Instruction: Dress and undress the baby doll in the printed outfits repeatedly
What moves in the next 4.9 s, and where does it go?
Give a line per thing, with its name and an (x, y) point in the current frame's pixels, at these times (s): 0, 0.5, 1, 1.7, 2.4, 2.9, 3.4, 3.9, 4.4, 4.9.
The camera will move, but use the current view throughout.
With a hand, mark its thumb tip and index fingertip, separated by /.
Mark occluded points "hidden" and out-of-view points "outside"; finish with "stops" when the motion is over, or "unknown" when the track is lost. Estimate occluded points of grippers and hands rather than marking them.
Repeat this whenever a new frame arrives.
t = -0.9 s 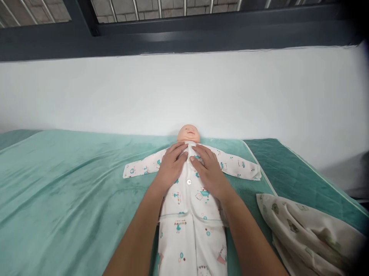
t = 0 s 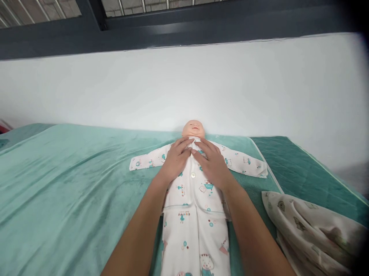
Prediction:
left hand: (189, 149)/(196, 140) (188, 149)/(196, 141) (192, 150)/(197, 144) (194, 157)/(198, 155) (194, 155)/(198, 154) (196, 159)/(198, 157) (196, 159)/(197, 158) (196, 158)/(199, 157) (197, 165)/(201, 168) (194, 180)/(196, 179)
right hand: (193, 151)/(192, 144) (194, 152)/(195, 138) (202, 152)/(201, 143) (206, 161)/(200, 157) (206, 162)/(197, 157) (206, 162)/(196, 158) (206, 161)/(199, 157) (203, 164)/(193, 160) (211, 159)/(205, 158) (200, 177)/(198, 177)

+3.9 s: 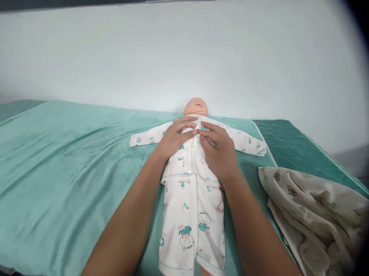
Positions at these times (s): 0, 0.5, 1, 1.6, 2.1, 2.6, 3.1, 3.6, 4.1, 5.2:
left hand: (197, 131)/(199, 131) (198, 137)/(201, 141) (194, 151)/(196, 150) (193, 151)/(194, 152) (195, 151)/(193, 152) (192, 146)/(194, 147) (195, 149)/(193, 152) (193, 149)/(191, 152) (194, 149)/(192, 152) (190, 138)/(187, 143)
right hand: (204, 137)/(194, 132) (212, 132)/(206, 131) (200, 148)/(198, 148) (198, 151)/(197, 152) (197, 152)/(197, 153) (198, 148)/(197, 148) (197, 149)/(196, 150) (197, 149)/(196, 150) (195, 150)/(193, 150) (209, 139)/(214, 142)

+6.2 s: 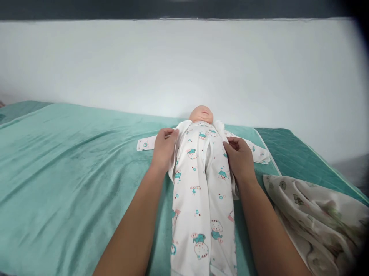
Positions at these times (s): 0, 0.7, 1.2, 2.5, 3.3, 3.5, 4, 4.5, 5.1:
baby doll: (202, 169) (202, 169) (202, 169) (202, 169) (202, 169) (202, 169) (207, 172) (218, 174) (215, 176)
white baby shirt with teal print: (180, 138) (231, 153) (230, 157) (237, 167) (172, 159) (171, 162) (174, 161) (180, 162) (181, 164)
left hand: (178, 131)/(175, 132) (162, 136)/(164, 137) (180, 137)/(185, 128) (170, 141)/(173, 131) (167, 133)/(168, 128) (166, 133)/(169, 129) (164, 134)/(168, 128) (160, 144)/(167, 133) (172, 141)/(173, 133)
right hand: (223, 143)/(225, 140) (237, 140)/(237, 139) (227, 142)/(217, 131) (226, 144)/(228, 137) (174, 138)/(176, 140) (175, 141)/(175, 142) (177, 138)/(172, 134) (190, 132)/(187, 129) (181, 137)/(177, 132)

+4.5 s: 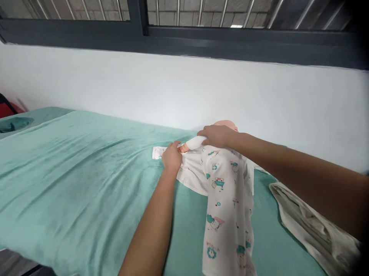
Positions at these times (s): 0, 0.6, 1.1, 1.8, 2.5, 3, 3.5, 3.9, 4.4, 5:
baby doll: (227, 181) (224, 183) (217, 179) (217, 179) (208, 180) (207, 172) (203, 174) (203, 176) (213, 174) (213, 174)
white baby shirt with teal print: (192, 169) (192, 171) (188, 173) (246, 172) (242, 170) (238, 168) (239, 167) (244, 170) (251, 170) (251, 170)
white baby pants with teal print: (228, 205) (228, 205) (228, 205) (228, 205) (228, 205) (228, 205) (228, 205) (228, 205) (228, 205) (214, 202)
left hand: (175, 152)/(180, 142) (185, 149)/(186, 143) (181, 147)/(181, 144) (241, 155)/(239, 151) (235, 158)/(237, 154) (233, 146)/(234, 142) (228, 145)/(229, 141) (237, 153)/(239, 147) (203, 144)/(202, 139) (207, 150)/(201, 154)
right hand: (202, 143)/(200, 140) (194, 147)/(190, 142) (236, 157)/(237, 148) (248, 154)/(247, 151) (253, 153)/(251, 152) (263, 153)/(261, 151) (259, 151)/(262, 149) (274, 150)/(277, 145) (226, 148)/(223, 144) (216, 161)/(222, 150)

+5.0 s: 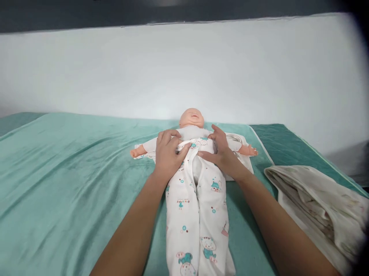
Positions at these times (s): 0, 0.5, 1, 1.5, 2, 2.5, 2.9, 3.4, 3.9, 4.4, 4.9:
baby doll: (194, 170) (194, 170) (194, 170) (194, 170) (200, 155) (199, 151) (197, 155) (204, 184) stops
white baby pants with teal print: (197, 205) (198, 227) (199, 235) (203, 235) (200, 207) (200, 195) (200, 200) (199, 218) (202, 220) (197, 220) (199, 223)
left hand: (189, 144)/(182, 148) (184, 150)/(179, 157) (172, 172)/(170, 172) (173, 174)/(175, 175) (175, 152)/(176, 152) (179, 147)/(180, 146) (181, 158)/(181, 164) (176, 176)/(179, 176) (175, 173)/(177, 170) (173, 169)/(175, 166) (174, 184)/(179, 186)
right hand: (199, 155)/(206, 142) (207, 162)/(217, 166) (215, 180)/(224, 187) (215, 190)/(219, 177) (209, 168)/(220, 166) (209, 154)/(220, 160) (211, 153)/(223, 163) (212, 170)/(224, 179) (215, 178)/(224, 187) (206, 190)/(224, 199) (210, 181)/(225, 193)

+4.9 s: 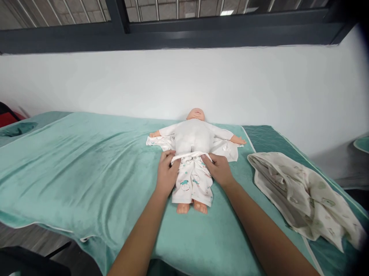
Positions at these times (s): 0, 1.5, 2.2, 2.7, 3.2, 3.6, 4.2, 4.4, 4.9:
white baby pants with teal print: (193, 179) (194, 186) (194, 196) (195, 258) hidden hidden hidden hidden hidden
left hand: (177, 159)/(180, 161) (176, 177)/(180, 179) (189, 220)/(182, 193) (181, 275)/(173, 249) unknown
right hand: (202, 157)/(213, 166) (205, 178)/(208, 179) (200, 220)/(208, 193) (219, 275)/(225, 245) unknown

